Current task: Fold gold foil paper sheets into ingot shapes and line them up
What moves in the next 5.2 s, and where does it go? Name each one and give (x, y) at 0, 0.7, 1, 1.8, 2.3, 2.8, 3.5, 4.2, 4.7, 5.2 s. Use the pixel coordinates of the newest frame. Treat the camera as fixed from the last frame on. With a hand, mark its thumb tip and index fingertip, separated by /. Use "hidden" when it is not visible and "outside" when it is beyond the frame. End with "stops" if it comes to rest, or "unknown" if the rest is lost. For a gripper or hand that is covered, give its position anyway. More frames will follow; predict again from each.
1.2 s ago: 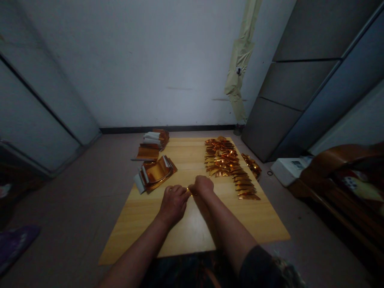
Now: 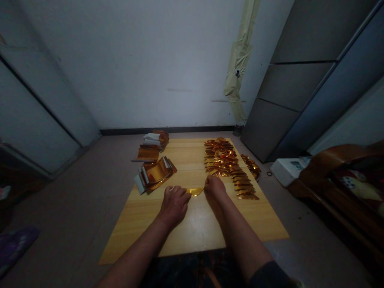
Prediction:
left hand: (186, 201)/(193, 196) (186, 200)/(193, 196) (185, 201)/(192, 197) (183, 203)/(190, 199) (189, 195)/(188, 197) (188, 193)/(192, 187) (188, 195)/(193, 193) (187, 194)/(191, 196) (187, 192)/(189, 196) (187, 192)/(187, 186)
right hand: (207, 187)/(205, 185) (205, 190)/(200, 189) (193, 193)/(192, 191) (191, 188)/(193, 185) (199, 195)/(199, 190) (197, 193)/(199, 192) (198, 191)/(198, 194) (197, 192)/(198, 196) (198, 192)/(198, 195) (199, 187)/(199, 191)

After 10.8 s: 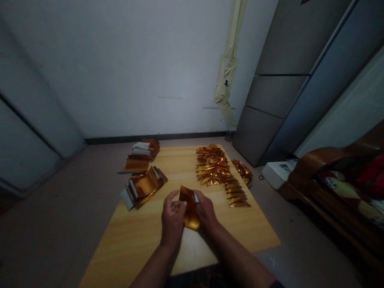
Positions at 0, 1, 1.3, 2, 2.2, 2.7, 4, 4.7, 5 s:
gold foil sheet with white back: (190, 208) (186, 216) (186, 216) (185, 207) stops
right hand: (192, 199)/(187, 194) (196, 229)/(190, 225) (198, 229)/(190, 224) (193, 197)/(193, 202) (190, 197)/(191, 200) (192, 195)/(192, 198) (192, 195)/(192, 196) (194, 197)/(193, 197) (194, 198)/(192, 197)

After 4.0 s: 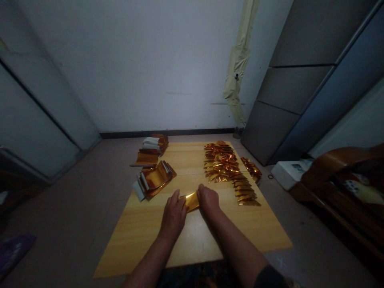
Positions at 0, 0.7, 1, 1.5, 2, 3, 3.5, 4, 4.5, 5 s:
left hand: (183, 204)/(185, 201) (183, 203)/(186, 199) (183, 203)/(185, 198) (184, 205)/(186, 198) (185, 206)/(186, 195) (183, 202)/(186, 191) (180, 203)/(186, 191) (182, 204)/(186, 191) (184, 206)/(185, 193) (185, 206)/(186, 194)
right hand: (199, 190)/(200, 192) (201, 193)/(200, 192) (201, 193)/(200, 193) (201, 193)/(204, 189) (193, 204)/(200, 186) (206, 200)/(206, 184) (210, 204)/(205, 185) unknown

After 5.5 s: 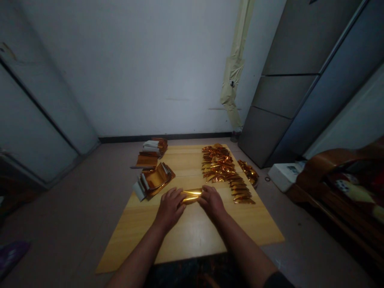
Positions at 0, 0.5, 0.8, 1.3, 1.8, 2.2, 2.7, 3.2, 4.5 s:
left hand: (183, 205)/(186, 196) (184, 202)/(187, 200) (182, 198)/(186, 196) (182, 196)/(185, 189) (181, 194)/(185, 189) (181, 194)/(184, 189) (181, 194)/(183, 187) (181, 194)/(182, 188) (183, 197)/(186, 194)
right hand: (199, 199)/(198, 200) (199, 204)/(195, 196) (198, 195)/(197, 198) (198, 192)/(195, 194) (197, 190)/(198, 193) (197, 190)/(198, 192) (197, 191)/(198, 193) (198, 191)/(198, 192) (190, 195)/(193, 195)

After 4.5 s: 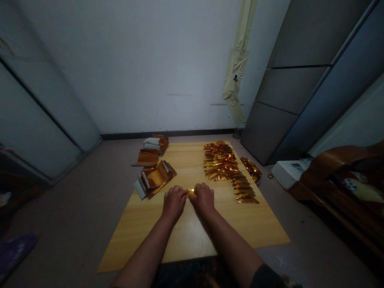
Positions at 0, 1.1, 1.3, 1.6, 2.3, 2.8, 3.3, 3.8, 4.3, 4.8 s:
left hand: (185, 194)/(188, 192) (183, 196)/(188, 191) (183, 196)/(188, 191) (184, 196)/(188, 190) (184, 196)/(188, 189) (185, 197)/(187, 193) (185, 198)/(187, 198) (185, 199)/(187, 202) (186, 196)/(187, 200) (186, 193)/(185, 198)
right hand: (192, 193)/(195, 193) (210, 195)/(204, 191) (207, 194)/(202, 185) (202, 197)/(198, 190) (200, 195)/(196, 188) (198, 195)/(196, 194) (197, 196)/(195, 192) (200, 199)/(198, 199) (201, 194)/(199, 197) (202, 193)/(200, 195)

